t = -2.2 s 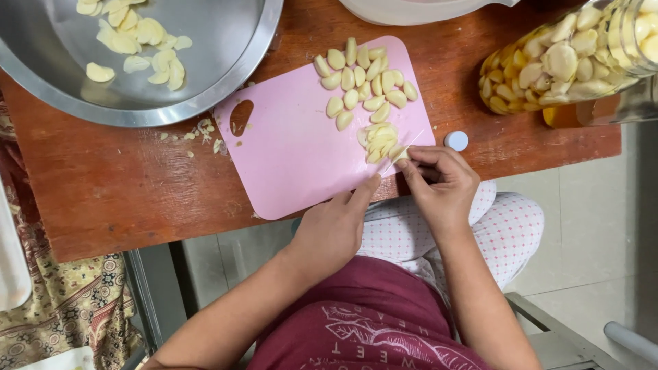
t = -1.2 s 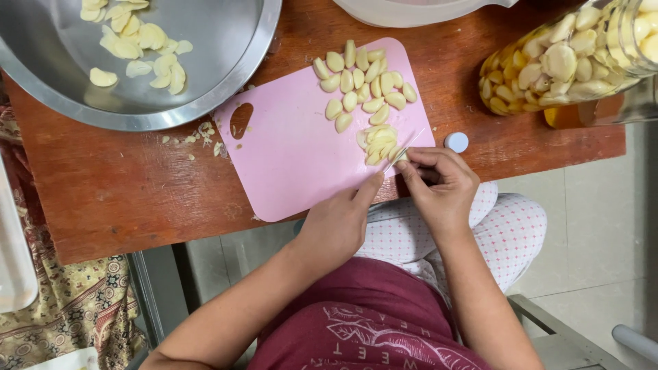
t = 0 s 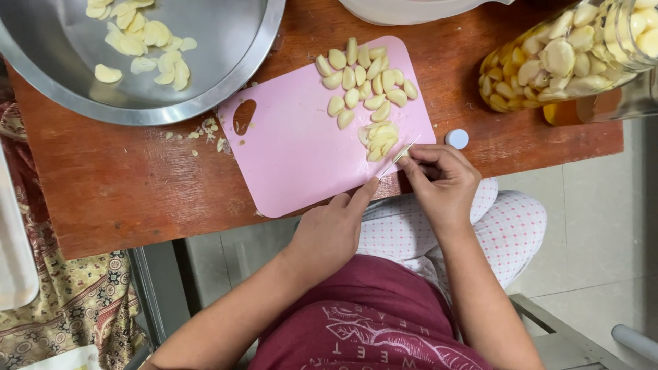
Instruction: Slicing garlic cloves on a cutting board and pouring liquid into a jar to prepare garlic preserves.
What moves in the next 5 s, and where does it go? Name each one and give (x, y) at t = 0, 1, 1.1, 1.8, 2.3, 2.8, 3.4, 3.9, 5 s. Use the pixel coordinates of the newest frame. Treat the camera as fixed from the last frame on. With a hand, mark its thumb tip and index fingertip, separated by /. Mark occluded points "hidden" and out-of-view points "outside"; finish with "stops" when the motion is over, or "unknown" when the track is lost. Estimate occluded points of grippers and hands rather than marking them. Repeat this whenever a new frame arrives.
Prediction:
small paring knife: (387, 169) (396, 157) (389, 161) (386, 169) (389, 167) (388, 166) (382, 171) (379, 165) (385, 169)
left hand: (357, 213)/(372, 182) (367, 200)/(385, 166) (359, 206)/(375, 172) (356, 212)/(370, 184) (360, 211)/(374, 180) (357, 213)/(373, 183) (348, 214)/(365, 189) (338, 202)/(363, 174) (354, 210)/(370, 183)

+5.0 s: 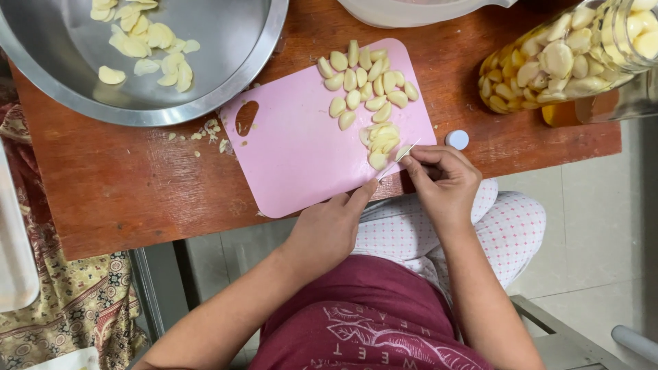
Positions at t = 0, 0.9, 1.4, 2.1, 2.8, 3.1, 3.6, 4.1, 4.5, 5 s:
small paring knife: (387, 170) (396, 160) (385, 166) (388, 168) (391, 165) (385, 168) (388, 165) (388, 170) (389, 168) (396, 160)
left hand: (356, 210)/(371, 183) (364, 200)/(383, 172) (356, 203)/(373, 176) (359, 208)/(376, 178) (360, 204)/(377, 174) (359, 201)/(372, 176) (357, 206)/(373, 178) (359, 214)/(375, 184) (361, 213)/(376, 182) (368, 201)/(384, 170)

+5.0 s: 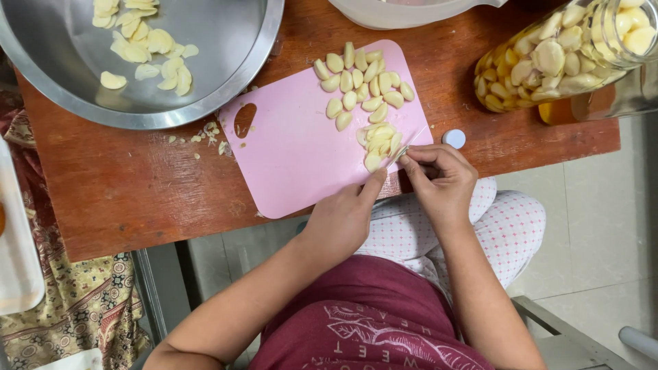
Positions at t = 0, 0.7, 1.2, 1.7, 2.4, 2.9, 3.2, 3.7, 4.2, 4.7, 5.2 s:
small paring knife: (393, 160) (382, 167) (382, 173) (387, 167) (386, 168) (384, 171) (385, 170) (390, 163) (386, 168) stops
left hand: (366, 200)/(381, 170) (360, 201)/(371, 177) (356, 215)/(370, 185) (360, 210)/(374, 181) (354, 212)/(371, 180) (357, 212)/(371, 183) (359, 210)/(373, 182) (363, 202)/(378, 173) (358, 204)/(372, 177) stops

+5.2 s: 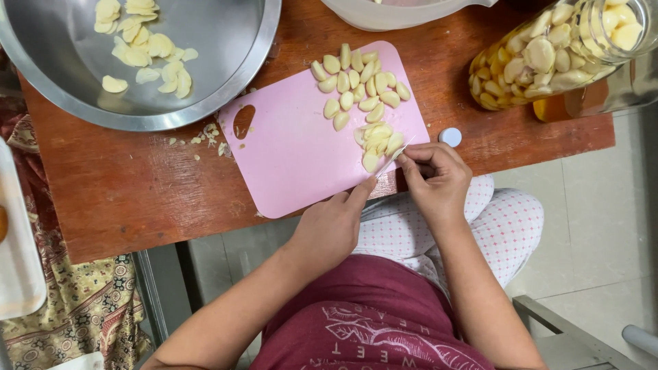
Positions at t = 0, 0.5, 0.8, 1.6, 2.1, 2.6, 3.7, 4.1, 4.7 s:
small paring knife: (385, 168) (386, 165) (390, 160) (375, 163) (366, 181) (367, 177) (383, 169) (384, 164) (386, 163)
peeled garlic clove: (398, 153) (398, 153) (397, 151) (414, 133) hidden hidden hidden hidden hidden
peeled garlic clove: (381, 83) (381, 83) (381, 83) (381, 83) (382, 81) (407, 131) (400, 152) stops
left hand: (357, 208)/(371, 181) (359, 203)/(373, 174) (364, 200)/(376, 170) (351, 196)/(367, 177) (339, 201)/(358, 187) (348, 204)/(363, 185) (360, 204)/(371, 179) (363, 199)/(376, 176) (363, 199)/(374, 174)
right hand: (402, 153)/(408, 151) (402, 153)/(408, 150) (401, 153)/(407, 150) (410, 135)/(424, 125) (389, 83)/(384, 68) (406, 137)/(415, 123) (400, 154)/(408, 148) stops

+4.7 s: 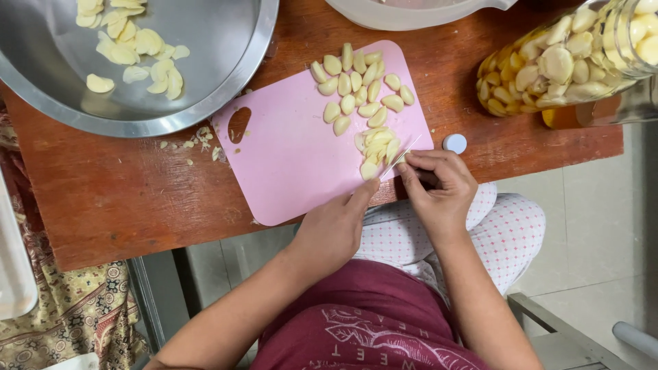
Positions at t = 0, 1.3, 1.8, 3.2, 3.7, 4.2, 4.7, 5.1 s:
left hand: (363, 207)/(375, 180) (358, 215)/(372, 188) (359, 212)/(373, 183) (357, 213)/(369, 189) (356, 214)/(370, 187) (360, 212)/(373, 183) (354, 215)/(371, 183) (351, 215)/(367, 187)

